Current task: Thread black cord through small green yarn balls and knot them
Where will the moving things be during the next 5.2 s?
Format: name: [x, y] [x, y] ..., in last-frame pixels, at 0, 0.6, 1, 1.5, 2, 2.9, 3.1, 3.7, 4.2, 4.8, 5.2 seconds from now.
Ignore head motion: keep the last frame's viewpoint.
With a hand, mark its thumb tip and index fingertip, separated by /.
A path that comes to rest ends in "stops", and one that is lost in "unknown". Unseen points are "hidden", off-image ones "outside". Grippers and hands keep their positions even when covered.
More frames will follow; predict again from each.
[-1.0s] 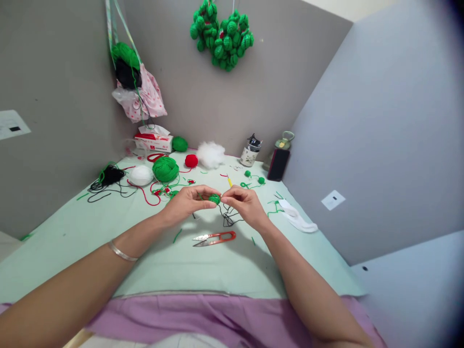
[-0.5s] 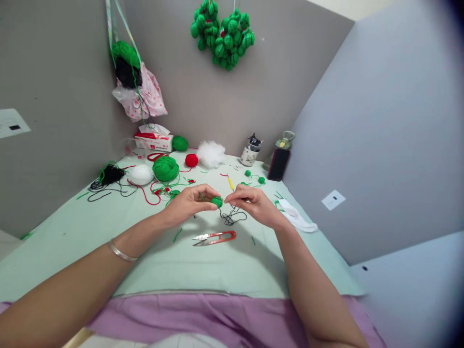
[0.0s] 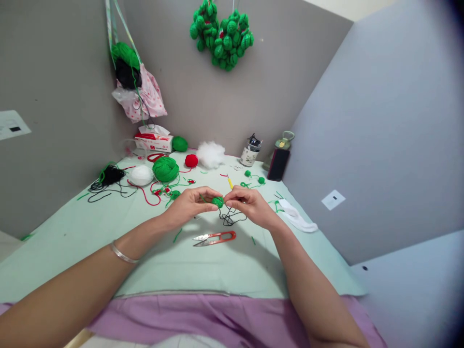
small green yarn ball: [218, 202] [214, 195] [210, 199] [202, 192] [202, 191] [210, 195] [209, 194] [211, 195] [214, 199] [214, 196] [215, 201]
black cord: [230, 216] [226, 216] [217, 215] [216, 195] [219, 205] [223, 217] [222, 217] [225, 216] [224, 217] stops
left hand: [219, 208]/[222, 198] [218, 200]/[217, 194] [216, 203]/[216, 199] [207, 196]/[207, 190] [206, 195]/[206, 189] [214, 201]/[216, 192] [214, 201]/[216, 192] [215, 201]/[213, 191] [218, 205]/[215, 196] [220, 203]/[221, 195] [220, 207]/[222, 199]
right hand: [226, 202]/[224, 205] [221, 198]/[222, 200] [215, 203]/[214, 204] [278, 175]/[270, 184] unknown

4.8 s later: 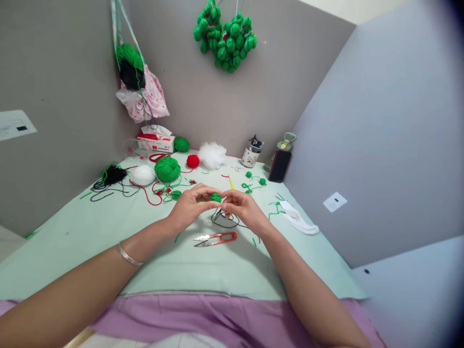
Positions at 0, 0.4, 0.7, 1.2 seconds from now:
small green yarn ball: [216, 197] [217, 202] [215, 205] [216, 210]
black cord: [224, 218] [226, 221] [225, 221] [229, 205]
left hand: [222, 204]/[223, 195] [223, 208]/[224, 200] [223, 211]/[225, 206] [220, 207]/[225, 211]
right hand: [221, 205]/[220, 200] [225, 206]/[220, 195] [221, 204]/[219, 206] [272, 172]/[275, 177]

